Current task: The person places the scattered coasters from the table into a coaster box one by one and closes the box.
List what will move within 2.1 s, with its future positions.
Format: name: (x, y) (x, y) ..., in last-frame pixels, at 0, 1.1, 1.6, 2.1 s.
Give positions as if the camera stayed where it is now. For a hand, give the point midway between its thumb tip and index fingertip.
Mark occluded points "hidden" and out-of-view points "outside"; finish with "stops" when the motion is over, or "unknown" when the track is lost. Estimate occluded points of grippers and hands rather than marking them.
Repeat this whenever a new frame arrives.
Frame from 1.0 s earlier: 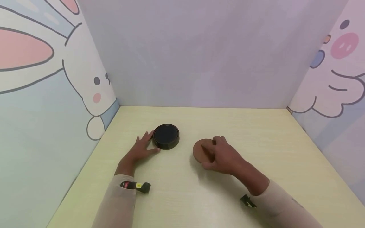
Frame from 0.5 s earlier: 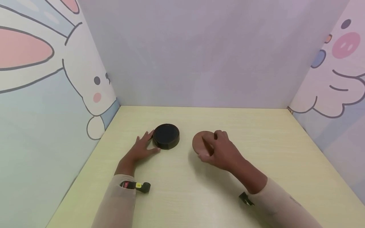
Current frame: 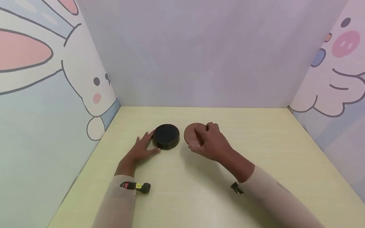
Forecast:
round brown coaster: (196, 135) (172, 132) (166, 133) (164, 134)
right hand: (193, 139) (167, 135) (161, 135) (160, 137)

